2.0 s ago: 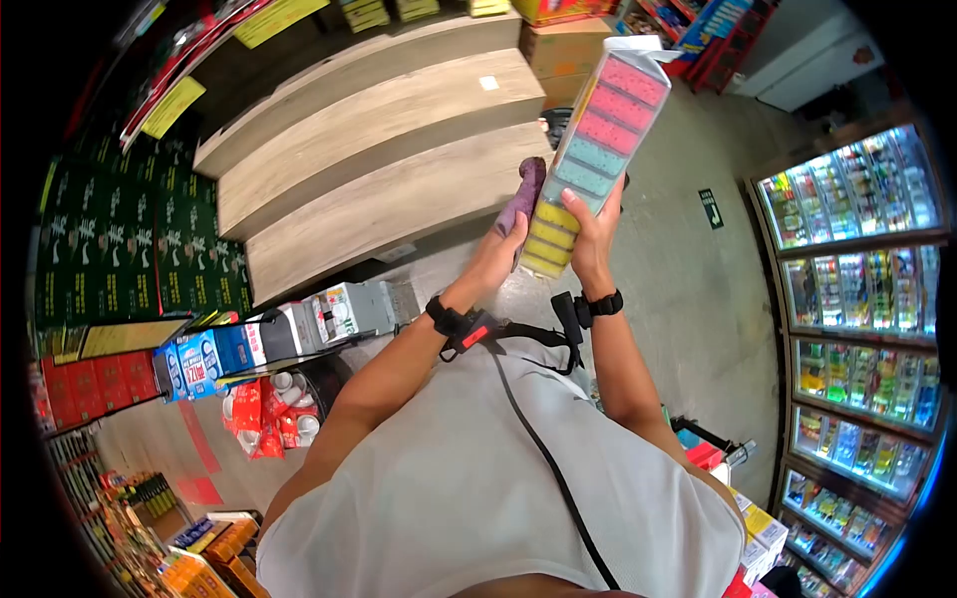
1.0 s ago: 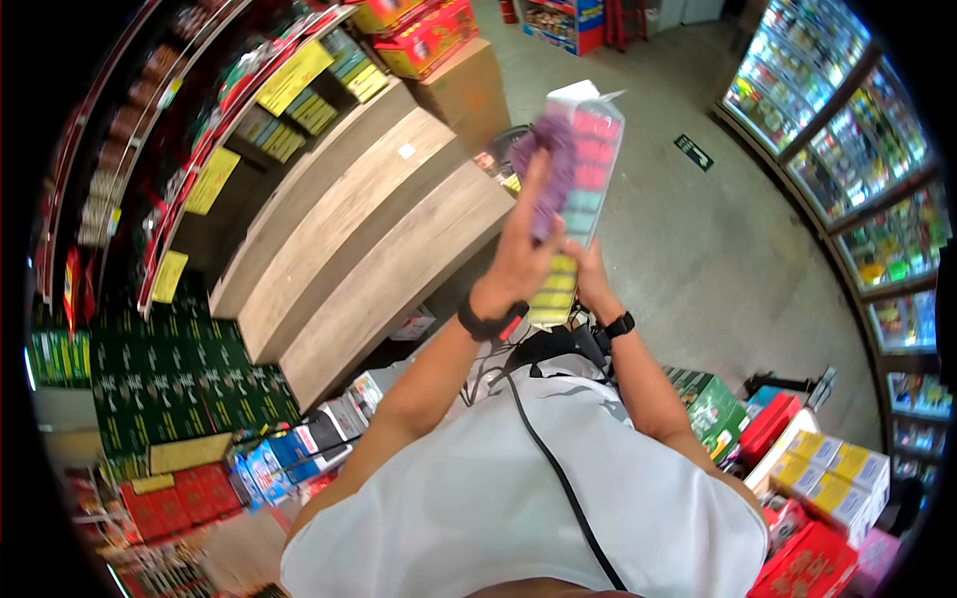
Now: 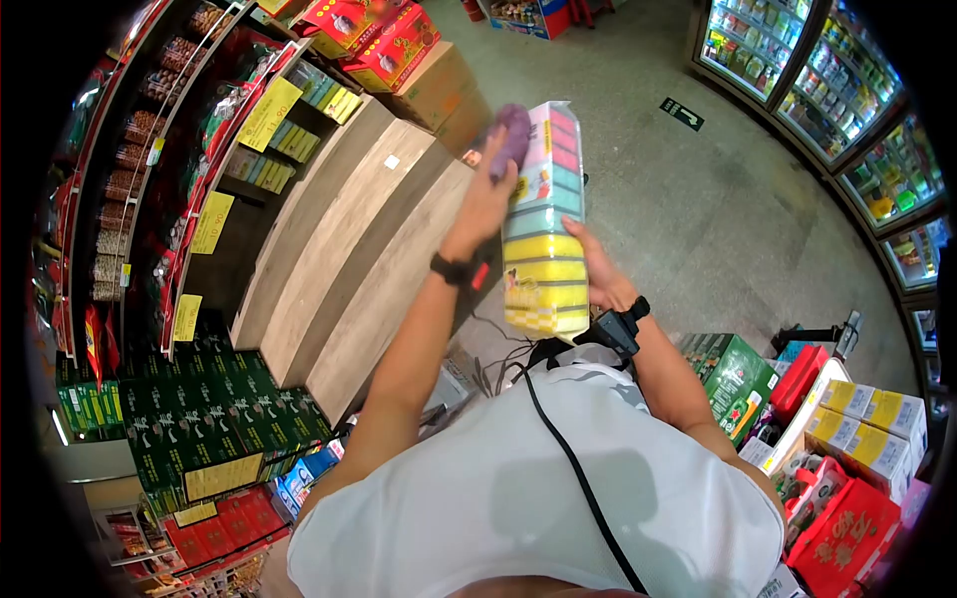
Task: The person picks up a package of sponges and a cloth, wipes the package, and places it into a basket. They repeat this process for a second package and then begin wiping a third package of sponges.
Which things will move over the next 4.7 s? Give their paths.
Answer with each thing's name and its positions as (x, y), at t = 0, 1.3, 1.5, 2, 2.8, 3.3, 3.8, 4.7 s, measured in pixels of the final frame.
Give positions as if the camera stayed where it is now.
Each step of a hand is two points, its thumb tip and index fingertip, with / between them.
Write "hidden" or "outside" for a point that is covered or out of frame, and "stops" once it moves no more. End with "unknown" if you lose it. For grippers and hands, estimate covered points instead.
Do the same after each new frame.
purple cleaning cloth: (510, 138) (466, 145) (488, 170) (502, 218) (494, 224) (458, 227) (432, 133) (455, 224)
pack of multicolored sponges: (546, 217) (516, 236) (538, 246) (610, 166) (551, 175) (514, 200) (491, 234) (508, 205)
left hand: (518, 159)/(503, 128) (437, 132)/(463, 132) (433, 131)/(471, 130) (466, 193)/(503, 184) (471, 220)/(488, 207) (448, 223)/(473, 209) (440, 148)/(433, 133) (439, 221)/(460, 204)
right hand: (566, 214)/(530, 225) (523, 248)/(517, 249) (538, 236)/(531, 253) (632, 160)/(586, 147) (541, 191)/(566, 157) (528, 226)/(526, 204) (506, 242)/(499, 229) (543, 205)/(547, 178)

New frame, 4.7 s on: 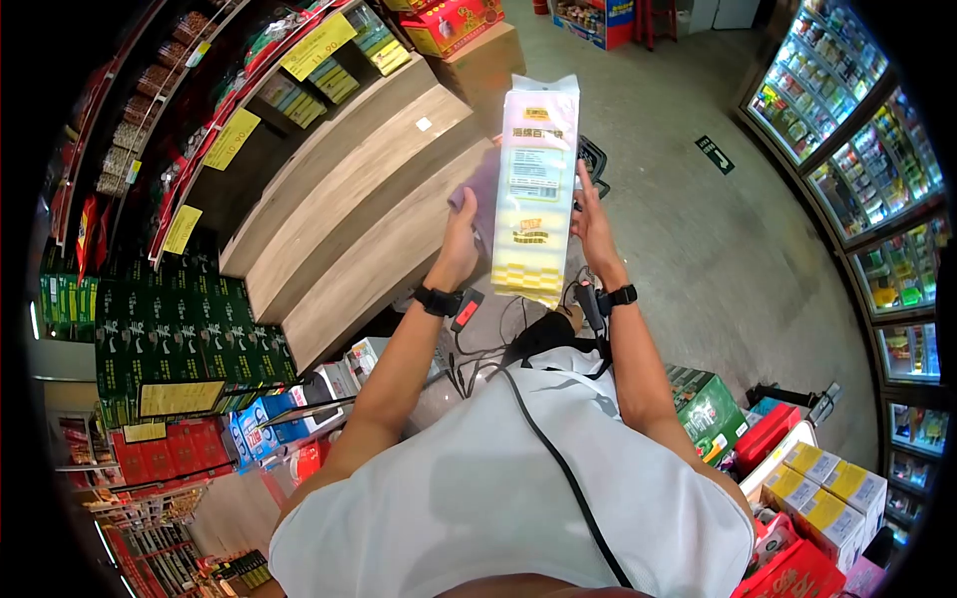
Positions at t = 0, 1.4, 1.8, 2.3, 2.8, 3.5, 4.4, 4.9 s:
purple cleaning cloth: (478, 191) (581, 237) (532, 189) (573, 121) (609, 162) (561, 168) (530, 200) (482, 194)
pack of multicolored sponges: (535, 187) (654, 223) (580, 199) (591, 195) (681, 161) (657, 99) (631, 191) (544, 233)
left hand: (465, 183)/(488, 174) (564, 207)/(585, 217) (513, 175)/(551, 171) (571, 128)/(571, 127) (579, 141)/(607, 143) (514, 159)/(547, 147) (492, 182)/(524, 178) (452, 202)/(485, 199)
right hand: (570, 195)/(578, 172) (681, 225)/(651, 209) (610, 204)/(612, 187) (611, 189)/(592, 187) (699, 155)/(679, 153) (649, 125)/(671, 110) (652, 207)/(644, 168) (595, 238)/(561, 194)

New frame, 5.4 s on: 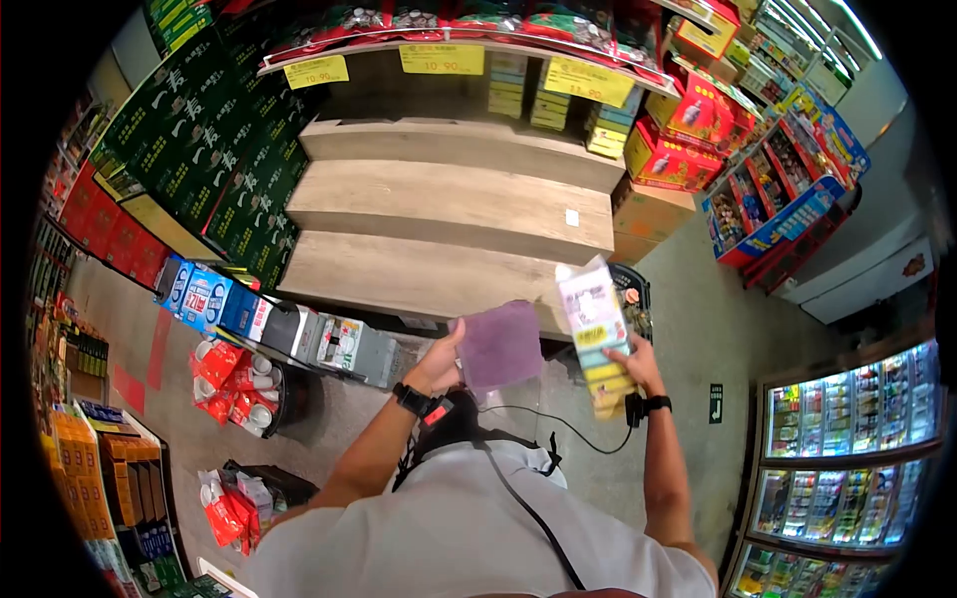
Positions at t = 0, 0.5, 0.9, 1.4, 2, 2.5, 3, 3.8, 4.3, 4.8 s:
purple cleaning cloth: (499, 345) (362, 241) (350, 231) (356, 220) (448, 227) (561, 288) (611, 308) (605, 306) (602, 325) (608, 320)
pack of multicolored sponges: (598, 335) (509, 122) (506, 105) (498, 104) stops
left hand: (466, 317)/(500, 326) (324, 242)/(352, 237) (319, 231)/(344, 227) (327, 217)/(352, 216) (425, 206)/(439, 216) (550, 255)/(562, 274) (600, 274)/(612, 290) (599, 287)/(596, 294) (594, 304)/(593, 312) (600, 296)/(598, 305)
right hand: (607, 349)/(613, 338) (511, 116)/(511, 120) (507, 88)/(515, 92) (509, 104)/(532, 105) (559, 398)/(558, 421) (583, 441)/(575, 450) (630, 418)/(622, 421) (623, 360)/(614, 373) (606, 370)/(609, 374) (613, 351)/(611, 367)

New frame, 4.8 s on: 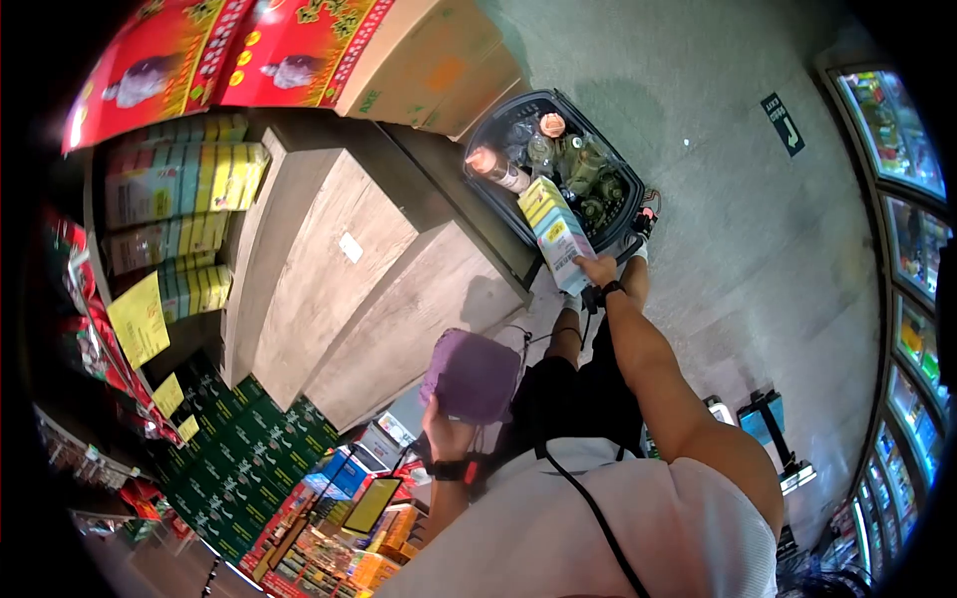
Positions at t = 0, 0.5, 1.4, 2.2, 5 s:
purple cleaning cloth: (473, 377) (437, 369) hidden (578, 591) (411, 581)
pack of multicolored sponges: (558, 233) (620, 215) (486, 573) outside hidden
left hand: (429, 390)/(448, 369) (395, 387)/(412, 358) (504, 568)/(478, 494) outside/(551, 582) (407, 589)/(405, 575)
right hand: (574, 256)/(591, 263) (691, 235)/(700, 214) (653, 573)/(579, 567) outside unknown

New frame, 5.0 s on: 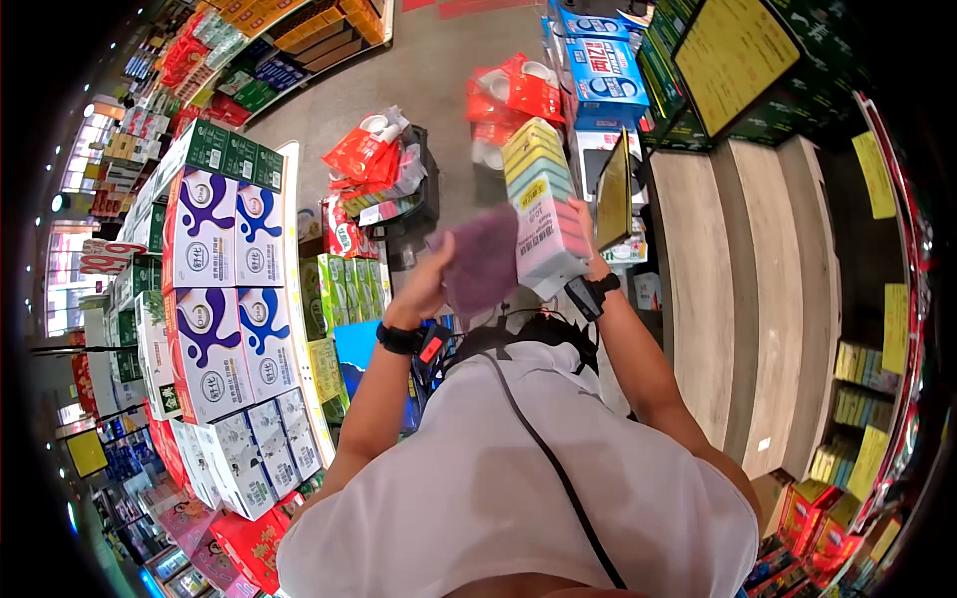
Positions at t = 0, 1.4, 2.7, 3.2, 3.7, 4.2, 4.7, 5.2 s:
purple cleaning cloth: (478, 262) (476, 82) (530, 205) (498, 209) (510, 244) (514, 289) (516, 288) (554, 249)
pack of multicolored sponges: hidden (466, 150) (507, 288) (533, 308) (624, 404) (623, 383) (627, 399) (606, 368)
left hand: (452, 230)/(482, 228) (461, 76)/(486, 97) (513, 211)/(546, 205) (494, 204)/(510, 214) (525, 214)/(543, 235) (547, 242)/(564, 283) (550, 247)/(561, 282) (558, 215)/(579, 250)

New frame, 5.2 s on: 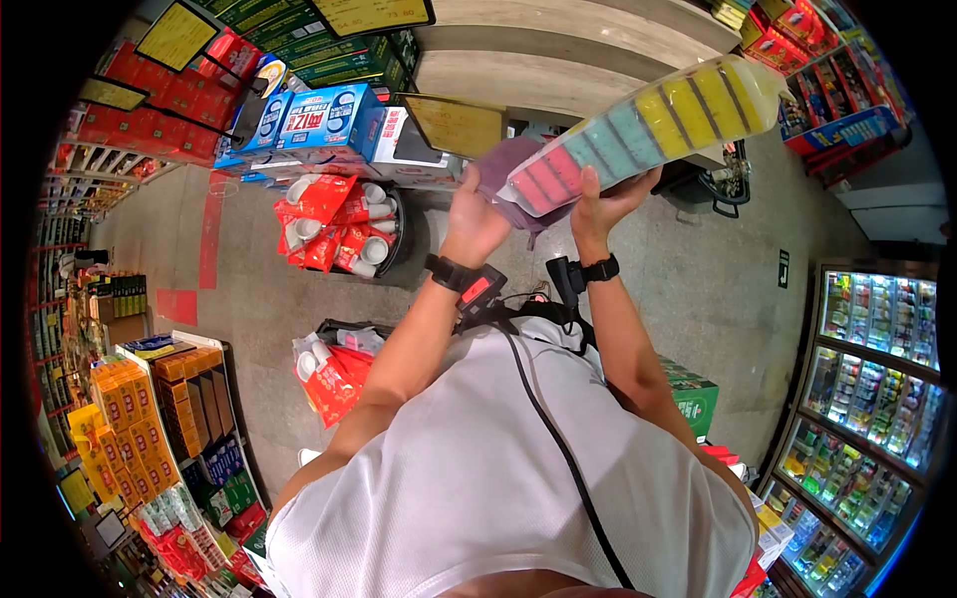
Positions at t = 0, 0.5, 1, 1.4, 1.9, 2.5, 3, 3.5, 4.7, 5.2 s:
purple cleaning cloth: (508, 172) (530, 186) (577, 181) (623, 174) (657, 112) (726, 103) (708, 70) hidden (673, 34) (664, 39)
pack of multicolored sponges: (643, 132) (655, 123) (652, 133) (683, 151) (691, 164) (746, 124) (706, 42) (702, 23) outside outside
left hand: (476, 159)/(515, 148) (483, 159)/(525, 151) (565, 158)/(576, 158) (632, 156)/(642, 163) (667, 99)/(672, 105) (719, 112)/(732, 105) (671, 13)/(686, 28) (670, 9)/(680, 28) (661, 19)/(653, 25) (648, 23)/(641, 31)
right hand: (585, 165)/(656, 141) (591, 160)/(668, 139) (622, 175)/(687, 150) (681, 190)/(700, 170) (695, 192)/(697, 180) (748, 133)/(741, 136) (745, 68)/(741, 44) (730, 27)/(722, 8) outside outside

